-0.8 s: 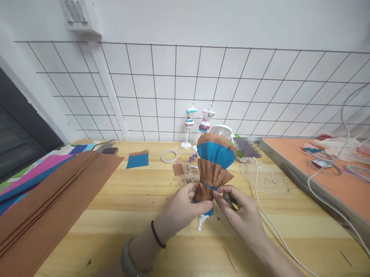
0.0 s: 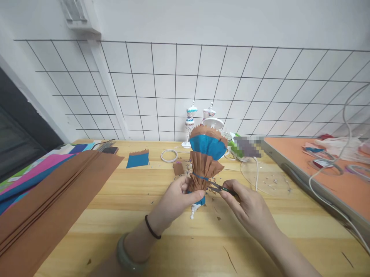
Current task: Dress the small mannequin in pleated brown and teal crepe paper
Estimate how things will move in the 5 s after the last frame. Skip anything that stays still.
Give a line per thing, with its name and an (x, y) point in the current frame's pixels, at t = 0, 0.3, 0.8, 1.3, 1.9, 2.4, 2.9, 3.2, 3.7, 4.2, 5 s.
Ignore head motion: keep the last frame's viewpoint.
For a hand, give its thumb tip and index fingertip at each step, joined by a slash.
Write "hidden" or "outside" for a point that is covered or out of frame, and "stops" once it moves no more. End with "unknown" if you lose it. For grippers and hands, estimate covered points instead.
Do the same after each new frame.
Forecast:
small mannequin in brown and teal paper dress: (204, 165) (205, 165) (208, 167) (209, 169) (212, 171) (212, 170) (215, 171) (216, 171) (215, 171) (212, 169) (210, 170)
left hand: (210, 191)/(204, 182) (210, 192)/(206, 182) (210, 193)/(208, 184) (209, 193)/(208, 184) (214, 198)/(209, 188) (213, 197)/(208, 185) (212, 200)/(208, 188) (214, 201)/(209, 189) (215, 201)/(210, 188) (211, 199)/(203, 185) (211, 199)/(203, 184)
right hand: (221, 192)/(223, 192) (221, 191)/(224, 193) (221, 192)/(223, 195) (221, 194)/(222, 195) (218, 193)/(221, 198) (220, 193)/(221, 199) (220, 193)/(221, 199) (220, 194)/(223, 200) (220, 191)/(225, 202) (219, 193)/(221, 200) (217, 193)/(221, 200)

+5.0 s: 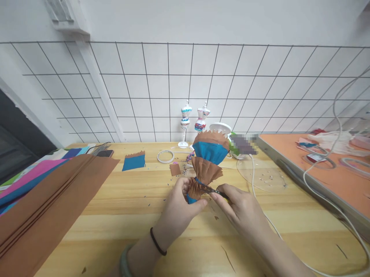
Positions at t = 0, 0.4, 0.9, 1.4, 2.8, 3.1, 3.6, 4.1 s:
black and yellow thread snips: (215, 192) (216, 193) (217, 192) (226, 196) (218, 189) stops
left hand: (207, 199)/(199, 184) (208, 199)/(200, 183) (205, 195)/(197, 182) (204, 191)/(197, 183) (198, 182)/(195, 179) (197, 183)/(194, 179) (198, 184)/(195, 180) (201, 186)/(199, 182)

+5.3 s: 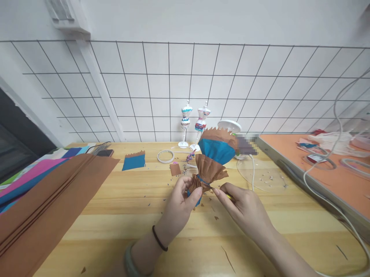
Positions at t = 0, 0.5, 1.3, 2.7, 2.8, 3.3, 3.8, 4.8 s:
small mannequin in brown and teal paper dress: (211, 167) (211, 167) (210, 168) (202, 169) (202, 169) (204, 171) (205, 172) (203, 169)
left hand: (202, 188)/(199, 184) (200, 188)/(195, 180) (200, 189)/(192, 178) (208, 195)/(204, 184) (208, 196)/(204, 185) (212, 198)/(207, 186) (208, 201)/(205, 184) (206, 197)/(202, 180)

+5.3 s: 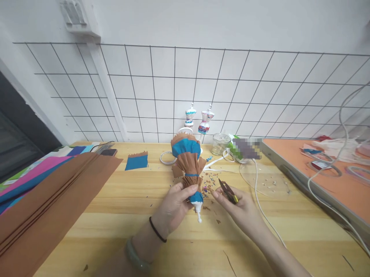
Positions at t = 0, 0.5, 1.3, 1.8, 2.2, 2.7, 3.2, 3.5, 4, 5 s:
small mannequin in brown and teal paper dress: (190, 166) (185, 165) (183, 162) (174, 156) (196, 178) (200, 180) (191, 172) (181, 164) (189, 171) (196, 177)
black and yellow thread snips: (228, 192) (209, 208) (212, 205) (218, 192) (221, 197) (220, 199) (223, 199) (221, 189) (214, 196) (220, 199)
left hand: (199, 186)/(200, 183) (203, 186)/(199, 180) (195, 182)/(194, 170) (188, 179)/(173, 158) (205, 210)/(203, 182) (208, 214)/(206, 185) (198, 198)/(195, 174) (189, 184)/(187, 170) (199, 195)/(195, 175) (202, 209)/(201, 181)
right hand: (212, 193)/(214, 199) (197, 208)/(201, 219) (198, 207)/(206, 222) (216, 194)/(220, 203) (218, 200)/(218, 199) (214, 203)/(215, 199) (219, 199)/(219, 201) (217, 192)/(221, 191) (207, 199)/(211, 196) (216, 202)/(215, 200)

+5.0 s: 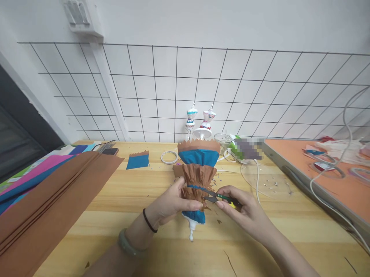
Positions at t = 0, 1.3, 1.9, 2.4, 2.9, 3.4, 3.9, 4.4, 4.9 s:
small mannequin in brown and teal paper dress: (197, 177) (204, 184) (204, 183) (203, 182) (200, 179) (204, 182) stops
left hand: (204, 208)/(202, 181) (209, 217)/(207, 182) (209, 216)/(207, 182) (209, 215)/(207, 181) (210, 209)/(204, 178) (209, 212)/(207, 183) stops
right hand: (217, 202)/(216, 200) (216, 206)/(216, 207) (216, 204)/(218, 209) (217, 202)/(220, 209) (219, 200)/(219, 204) (215, 202)/(220, 210) (214, 204)/(216, 211) (215, 202)/(220, 212) (214, 201)/(222, 212)

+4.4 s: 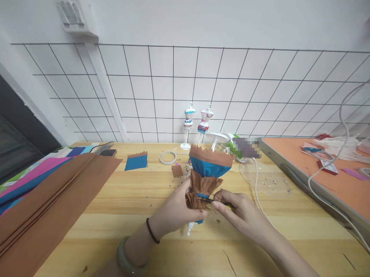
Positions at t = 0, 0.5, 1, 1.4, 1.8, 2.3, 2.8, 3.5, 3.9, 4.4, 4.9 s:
small mannequin in brown and teal paper dress: (205, 184) (205, 183) (204, 183) (202, 180) (201, 179) (205, 182) (205, 183) (202, 180) (174, 171) (134, 195) (145, 193)
black and yellow thread snips: (216, 202) (215, 202) (218, 200) (216, 199) (216, 199) (216, 202) (215, 202) (218, 199) (225, 181) (209, 199) (193, 219)
left hand: (210, 214)/(208, 183) (211, 212)/(208, 182) (210, 212)/(207, 182) (208, 209)/(205, 180) (208, 207)/(203, 176) (211, 209)/(204, 175) (211, 211)/(204, 176) (208, 208)/(201, 174) (175, 195)/(177, 167) (110, 194)/(143, 160) (138, 182)/(157, 140)
right hand: (213, 202)/(219, 212) (213, 201)/(221, 212) (213, 200)/(222, 212) (215, 200)/(219, 208) (214, 200)/(217, 206) (213, 203)/(213, 208) (213, 202)/(216, 210) (218, 199)/(220, 209) (221, 188)/(225, 182) (202, 198)/(199, 200) (198, 212)/(196, 212)

